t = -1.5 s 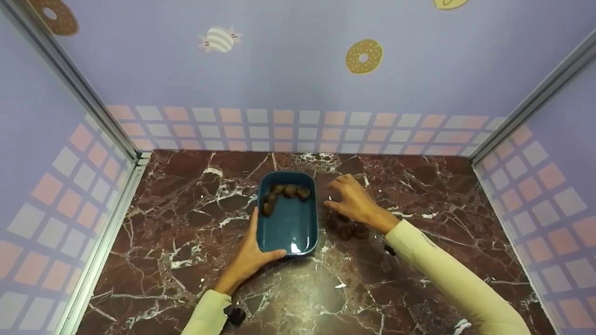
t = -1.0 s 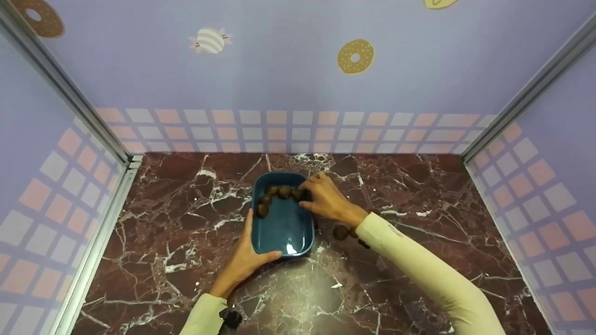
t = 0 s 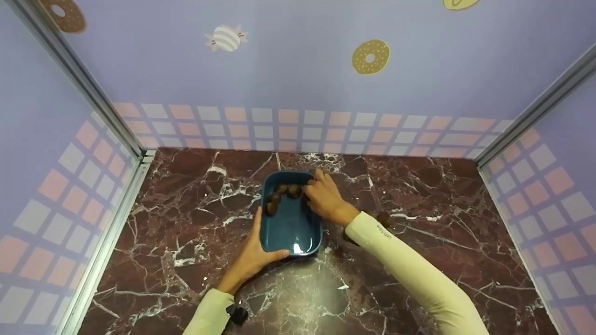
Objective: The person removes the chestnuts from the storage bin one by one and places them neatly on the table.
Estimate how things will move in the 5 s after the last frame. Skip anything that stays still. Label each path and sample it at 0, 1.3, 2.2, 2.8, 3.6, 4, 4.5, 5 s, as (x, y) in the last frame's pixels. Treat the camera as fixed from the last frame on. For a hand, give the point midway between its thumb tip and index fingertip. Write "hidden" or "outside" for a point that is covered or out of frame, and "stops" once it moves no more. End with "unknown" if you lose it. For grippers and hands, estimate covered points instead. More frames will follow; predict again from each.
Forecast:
brown chestnut: (305, 194) (332, 207) (374, 225) (384, 236) (384, 237) hidden hidden hidden
right hand: (305, 194) (327, 206) (369, 222) (380, 232) (382, 232) (367, 221) (327, 211) (296, 204)

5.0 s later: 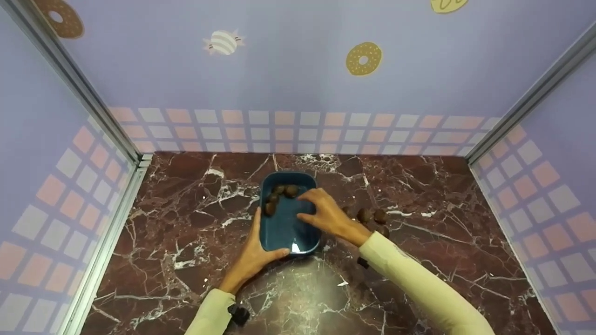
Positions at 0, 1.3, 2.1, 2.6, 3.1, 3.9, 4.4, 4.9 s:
brown chestnut: (270, 209) (270, 209) (281, 206) (299, 203) (324, 207) (372, 208) (392, 214) (396, 218)
right hand: (294, 203) (268, 208) (277, 205) (294, 202) (319, 206) (366, 205) (387, 210) (391, 211)

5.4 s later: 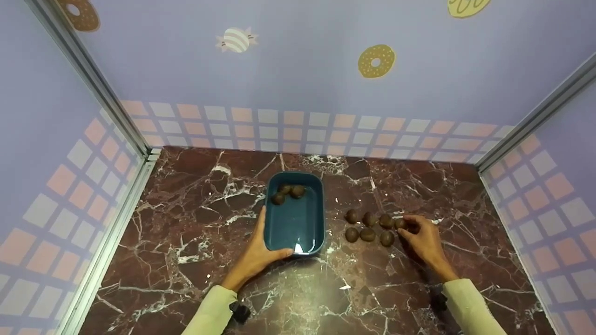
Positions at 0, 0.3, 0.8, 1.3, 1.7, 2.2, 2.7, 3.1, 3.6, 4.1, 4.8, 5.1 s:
brown chestnut: (297, 191) (297, 191) (297, 191) (297, 191) (297, 191) (297, 191) (299, 191) (297, 191) (296, 197) (298, 205) (323, 208) (338, 214)
right hand: (398, 219) (390, 206) (361, 195) (336, 191) (319, 190) (303, 190) (294, 189) (293, 187) (295, 195) (292, 201) (318, 205) (333, 210)

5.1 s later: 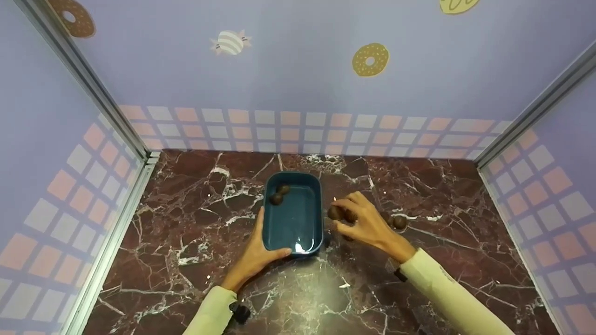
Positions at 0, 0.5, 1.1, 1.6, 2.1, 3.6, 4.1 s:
brown chestnut: (335, 213) (364, 220) (396, 227) (403, 234) (404, 238) hidden hidden
right hand: (331, 210) (359, 217) (391, 222) (399, 229) (400, 233) (338, 205) (310, 197)

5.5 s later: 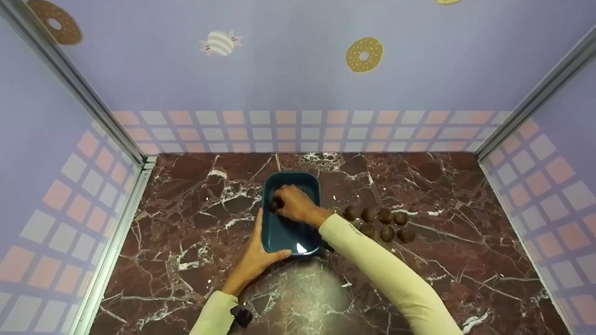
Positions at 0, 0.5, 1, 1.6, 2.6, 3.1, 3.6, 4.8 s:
brown chestnut: (276, 203) (282, 199) (308, 185) (331, 191) (364, 230) (372, 247) stops
right hand: (272, 201) (279, 197) (305, 185) (326, 190) (360, 227) (368, 243) (368, 244) (320, 205)

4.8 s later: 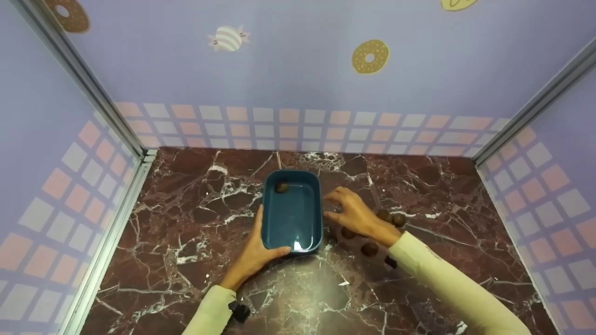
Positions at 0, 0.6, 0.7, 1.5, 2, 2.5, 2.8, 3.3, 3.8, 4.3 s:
brown chestnut: (281, 187) (281, 187) (281, 187) (281, 188) (276, 198) (282, 204) (294, 206) (310, 205) (333, 211) (360, 227)
right hand: (321, 203) (291, 194) (288, 193) (278, 188) (273, 195) (278, 200) (289, 202) (306, 203) (329, 209) (356, 224)

